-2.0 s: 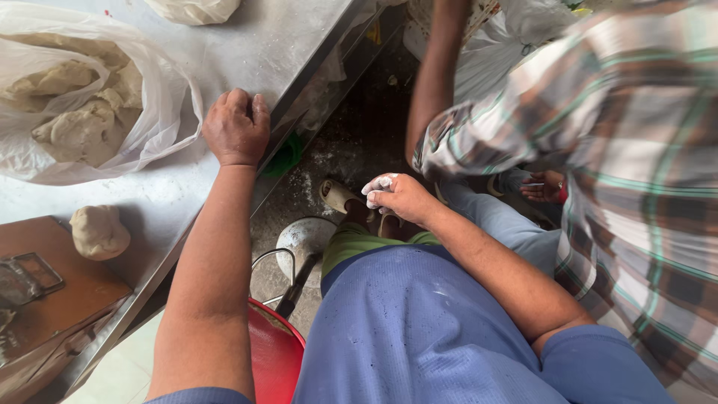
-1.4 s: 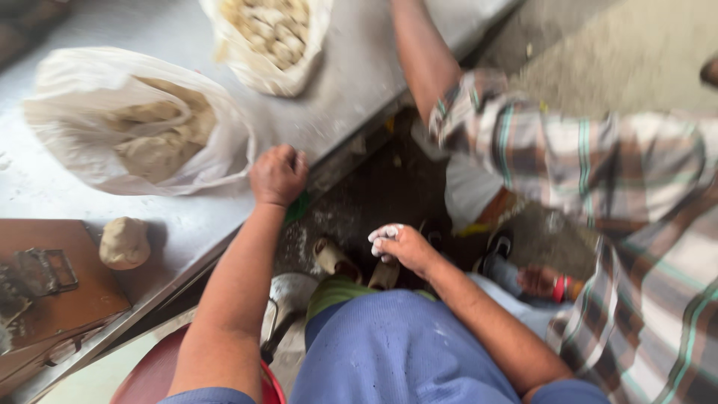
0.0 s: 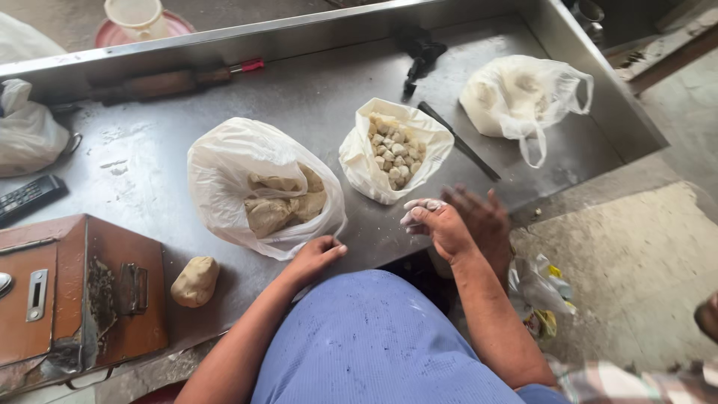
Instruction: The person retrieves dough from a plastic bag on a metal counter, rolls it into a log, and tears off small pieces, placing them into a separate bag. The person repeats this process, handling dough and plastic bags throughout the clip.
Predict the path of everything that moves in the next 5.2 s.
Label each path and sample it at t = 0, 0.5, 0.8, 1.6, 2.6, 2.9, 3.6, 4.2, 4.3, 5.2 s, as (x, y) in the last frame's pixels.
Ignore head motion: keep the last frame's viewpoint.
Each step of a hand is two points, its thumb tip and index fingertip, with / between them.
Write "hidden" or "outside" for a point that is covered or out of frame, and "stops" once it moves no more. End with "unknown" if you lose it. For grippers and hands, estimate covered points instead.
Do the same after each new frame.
large white plastic bag of dough: (267, 189) (267, 189) (267, 189) (256, 198) (245, 201) (235, 205) (233, 199) (241, 186) (249, 188) (253, 184)
left hand: (343, 250)/(339, 254) (310, 274)/(307, 281) (298, 279)/(292, 289) (269, 297)/(270, 295) (287, 195)/(280, 195) (276, 215)/(271, 203) (239, 161)/(244, 167) (289, 245)/(274, 225) (299, 246)/(278, 228) (299, 249)/(299, 250)
right hand: (415, 212)/(407, 210) (440, 165)/(444, 154) (456, 172)/(449, 167) (295, 231)/(299, 202) (299, 203)/(297, 196) (279, 189)/(276, 190) (282, 213)/(307, 157) (288, 203)/(294, 171) (294, 209)/(296, 164) (286, 205)/(283, 175)

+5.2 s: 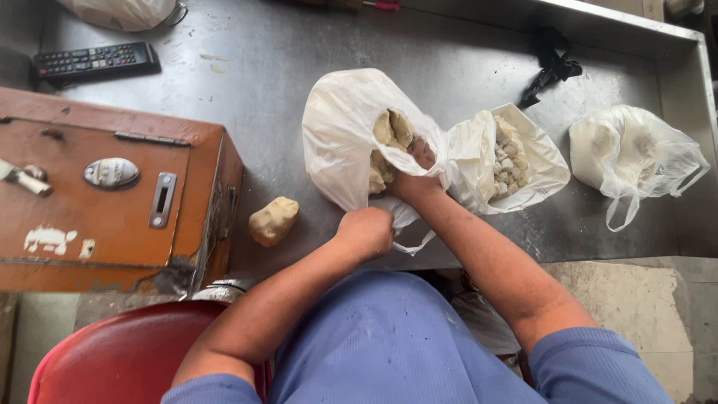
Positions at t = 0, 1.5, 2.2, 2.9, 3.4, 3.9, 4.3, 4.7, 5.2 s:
large white plastic bag of dough: (370, 146) (355, 147) (351, 146) (350, 141) (357, 147) (355, 151) (352, 154) (350, 137) (355, 145)
left hand: (388, 230)/(384, 228) (382, 165)/(376, 160) (372, 153)/(370, 145) (368, 143)/(355, 127) (375, 177)/(367, 159) (375, 181)/(373, 170) (372, 156)/(368, 144) (374, 142)/(370, 130) (358, 178)/(356, 175)
right hand: (380, 175)/(387, 141) (379, 151)/(388, 135) (369, 168)/(366, 153) (366, 193)/(370, 178) (365, 199)/(384, 177) (370, 166)/(366, 156) (364, 196)/(357, 178) (365, 209)/(365, 196) (365, 192)/(360, 170)

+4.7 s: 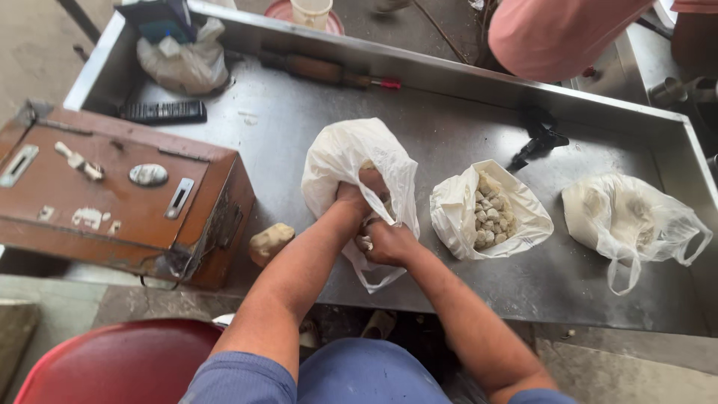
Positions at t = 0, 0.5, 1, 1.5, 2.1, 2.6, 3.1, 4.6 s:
large white plastic bag of dough: (359, 182) (364, 187) (364, 187) (360, 196) (356, 189) (360, 186) (357, 190) (360, 199)
left hand: (380, 187)/(377, 178) (363, 215)/(362, 213) (352, 214)/(350, 216) (354, 214)/(356, 209) (360, 201)/(354, 195) (362, 199)/(358, 196) (352, 207)/(352, 208) (361, 221)/(365, 213)
right hand: (369, 245)/(370, 235) (369, 229)/(367, 211) (341, 221)/(344, 199) (364, 226)/(370, 209) (355, 244)/(350, 226) (345, 224)/(359, 199) (349, 226)/(363, 199) (497, 248)/(457, 231)

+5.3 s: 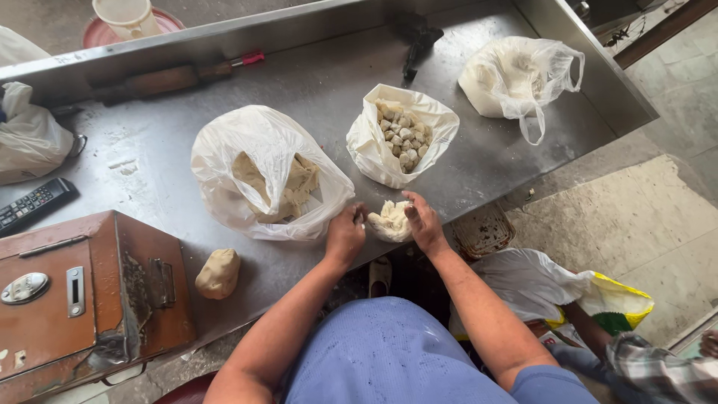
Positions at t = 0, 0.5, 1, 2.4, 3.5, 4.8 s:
portion of pale dough: (390, 221) (405, 214) (406, 211) (396, 219) (358, 184) (380, 212)
left hand: (359, 217)/(364, 210) (398, 219)/(391, 192) (398, 214)/(387, 193) (390, 257)/(382, 209) (335, 212)/(331, 198) (382, 213)/(378, 206)
right hand: (410, 207)/(406, 193) (411, 211)/(415, 205) (410, 212)/(419, 199) (395, 238)/(409, 205) (344, 188)/(365, 179) (375, 194)/(376, 191)

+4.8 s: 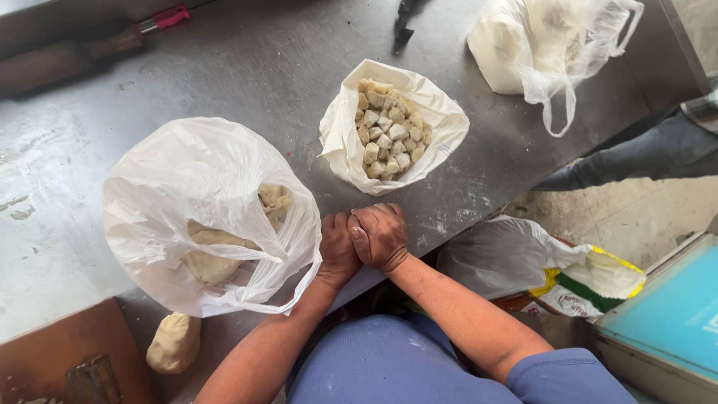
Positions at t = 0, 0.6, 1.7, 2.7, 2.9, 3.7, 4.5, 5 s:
portion of pale dough: (359, 236) hidden hidden (396, 206) (405, 205) (404, 212) (414, 223) (404, 213)
left hand: (362, 230)/(357, 220) (364, 240)/(350, 213) (363, 218)/(354, 223) (416, 217)/(398, 194) (408, 217)/(410, 193) (412, 217)/(402, 216) (421, 232)/(415, 219) (411, 213)/(402, 211)
right hand: (353, 225)/(354, 215) (367, 249)/(363, 218) (358, 211)/(368, 216) (405, 182)/(409, 177) (425, 209)/(426, 188) (413, 204)/(421, 205) (431, 229)/(427, 213) (414, 203)/(422, 203)

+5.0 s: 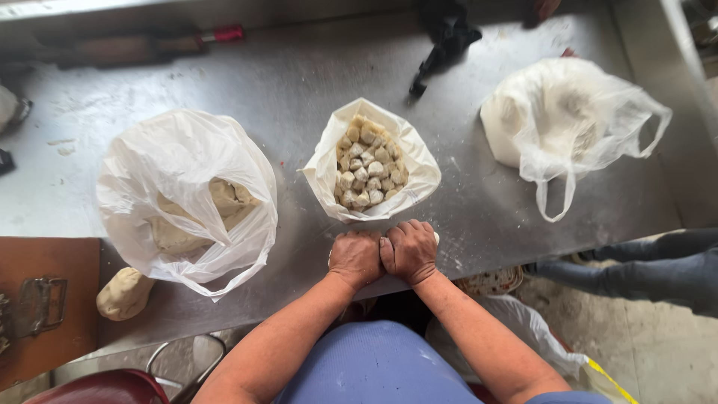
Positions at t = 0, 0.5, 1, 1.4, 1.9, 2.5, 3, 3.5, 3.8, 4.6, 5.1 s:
portion of pale dough: (383, 248) (383, 263) (386, 262) (389, 249) stops
white bag of small dough pieces: (370, 162) (370, 162) (370, 162) (370, 162) (381, 166) (380, 174) (348, 164) (342, 184) (358, 172) (357, 180) (393, 179)
left hand: (381, 248)/(375, 244) (379, 291)/(380, 255) (376, 266)/(371, 262) (386, 264)/(373, 240) (344, 151)/(346, 148) (354, 151)/(362, 139) (297, 141)/(310, 140) (286, 175)/(285, 169) (319, 142)/(321, 127) (294, 154)/(296, 148) (332, 152)/(338, 142)
right hand: (382, 238)/(392, 241) (391, 282)/(392, 258) (378, 260)/(389, 260) (398, 230)/(403, 225) (421, 155)/(418, 147) (441, 137)/(441, 132) (384, 146)/(381, 141) (401, 158)/(397, 155) (412, 161)/(418, 154) (424, 153)/(418, 152) (453, 148)/(447, 143)

